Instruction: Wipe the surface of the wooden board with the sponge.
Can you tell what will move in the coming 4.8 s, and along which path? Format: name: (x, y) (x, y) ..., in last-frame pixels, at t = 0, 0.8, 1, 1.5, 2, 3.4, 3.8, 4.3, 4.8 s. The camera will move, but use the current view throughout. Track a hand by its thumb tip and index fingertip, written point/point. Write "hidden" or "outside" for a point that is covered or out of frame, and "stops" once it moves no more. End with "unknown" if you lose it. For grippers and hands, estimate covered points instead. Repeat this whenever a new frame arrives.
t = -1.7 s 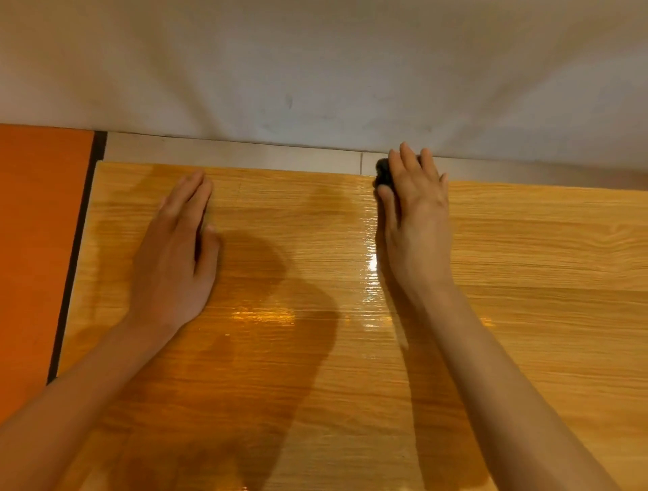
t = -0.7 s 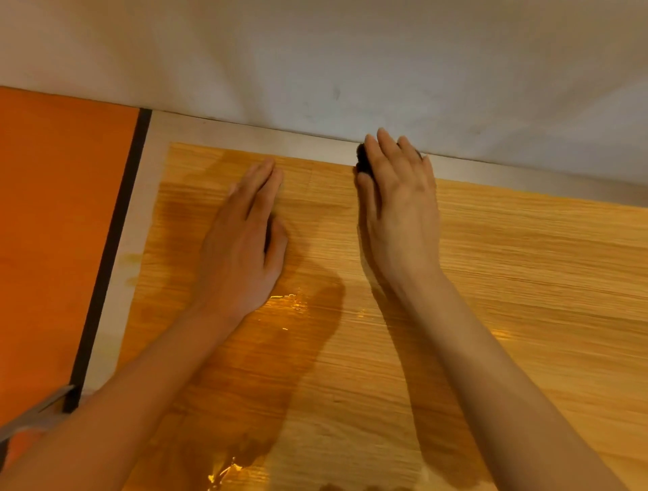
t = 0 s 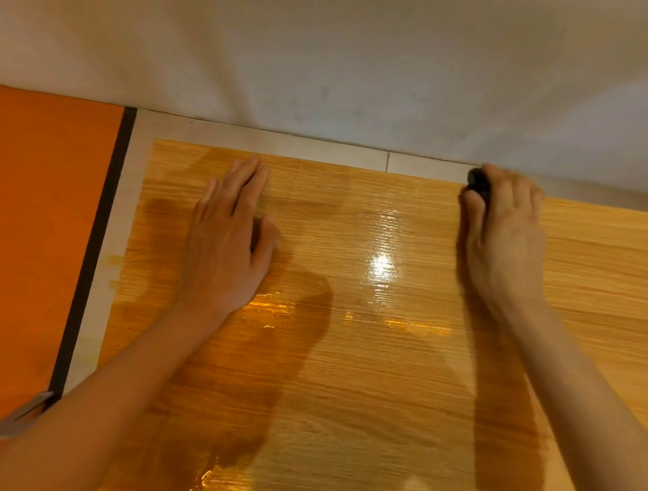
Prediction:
black sponge: (484, 183) (328, 162) (393, 170) (261, 172) (260, 152) (250, 143) (191, 202) (191, 199) (169, 244)
left hand: (266, 211)/(257, 165) (265, 213)/(256, 168) (263, 214)/(255, 166) (181, 253)/(163, 201) (180, 251)/(165, 201) (177, 247)/(162, 200) (175, 249)/(155, 198) (158, 318)/(132, 269) (162, 339)/(131, 294)
right hand: (475, 190)/(486, 172) (319, 165)/(331, 144) (387, 185)/(398, 150) (256, 192)/(264, 147) (256, 164)/(267, 127) (228, 138)/(246, 141) (190, 225)/(184, 183) (190, 220)/(180, 177) (172, 267)/(155, 227)

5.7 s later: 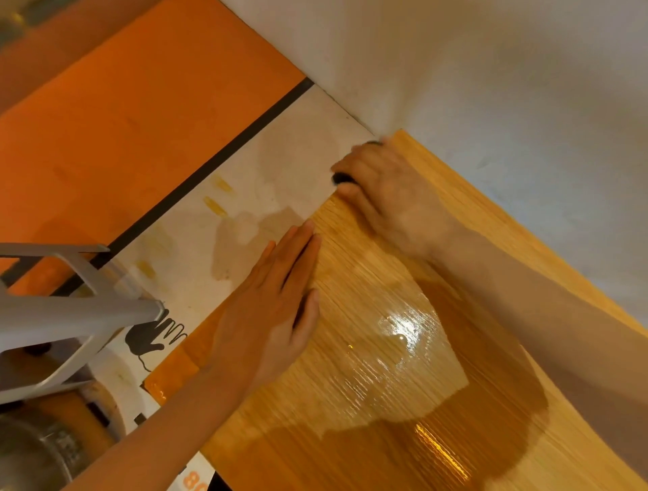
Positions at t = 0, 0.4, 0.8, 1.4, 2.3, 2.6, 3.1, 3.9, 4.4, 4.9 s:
black sponge: (350, 172) (327, 193) (346, 172) (269, 249) (315, 257) (412, 193) (430, 221) (349, 331) (368, 387) (361, 442)
left hand: (316, 282)/(311, 233) (315, 284)/(311, 233) (314, 285)/(309, 235) (259, 338)/(247, 285) stops
right hand: (342, 179)/(337, 169) (302, 167)/(325, 188) (334, 159)/(344, 174) (254, 257)/(263, 250) (305, 273)/(314, 233) (408, 193)/(423, 167) (425, 219)/(436, 206) (346, 342)/(357, 296) (371, 407)/(378, 358) (363, 473)/(357, 418)

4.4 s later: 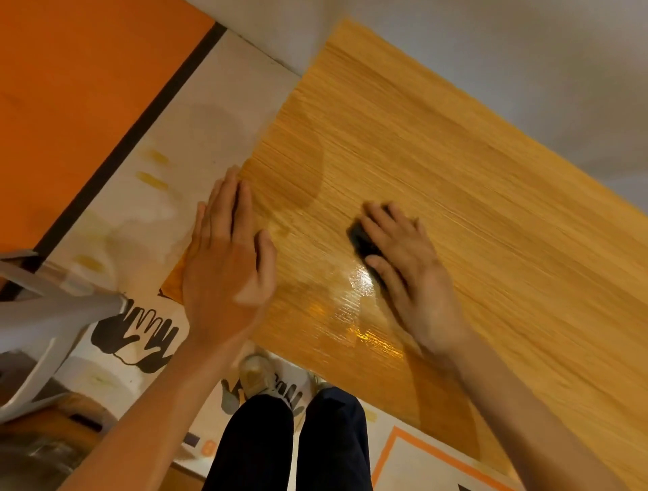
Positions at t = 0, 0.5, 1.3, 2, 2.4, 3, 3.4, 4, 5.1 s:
black sponge: (369, 239) (373, 282) (400, 302) (316, 270) (265, 142) (203, 212) (244, 160) (213, 253) (360, 355)
left hand: (256, 227)/(235, 180) (260, 225)/(231, 177) (217, 271)/(176, 237) (211, 268)/(177, 231) (211, 270)/(179, 232) (197, 304)/(141, 278) (200, 300)/(137, 277) (215, 317)/(155, 297) (210, 312)/(155, 295)
right hand: (375, 252)/(371, 213) (380, 304)/(365, 266) (409, 326)/(381, 291) (323, 293)/(300, 260) (265, 138)/(250, 122) (197, 216)/(191, 201) (242, 174)/(236, 138) (219, 269)/(199, 232) (377, 371)/(341, 342)

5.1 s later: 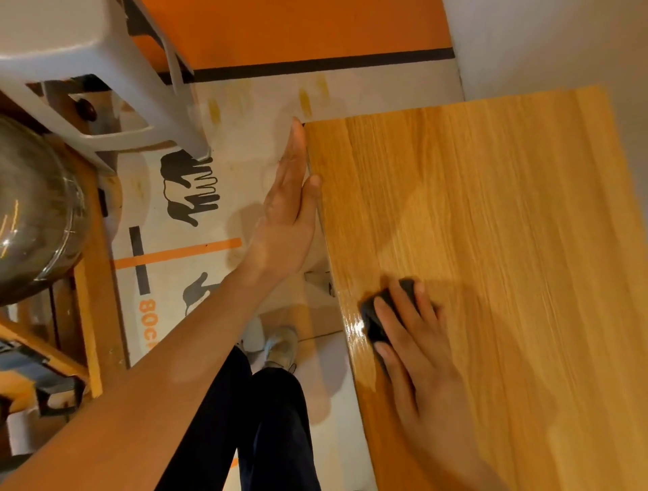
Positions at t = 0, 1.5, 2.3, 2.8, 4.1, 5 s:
black sponge: (385, 314) (312, 176) (301, 129) (340, 190) (471, 385) (428, 253)
left hand: (313, 176)/(290, 130) (349, 317)/(326, 258) (353, 319)/(325, 259) (339, 314)/(318, 254) (485, 338)/(487, 345) (426, 232)/(457, 211)
right hand: (385, 338)/(380, 290) (304, 192)/(291, 177) (294, 127)/(286, 115) (341, 200)/(340, 159) (453, 372)/(508, 327) (381, 320)/(417, 275)

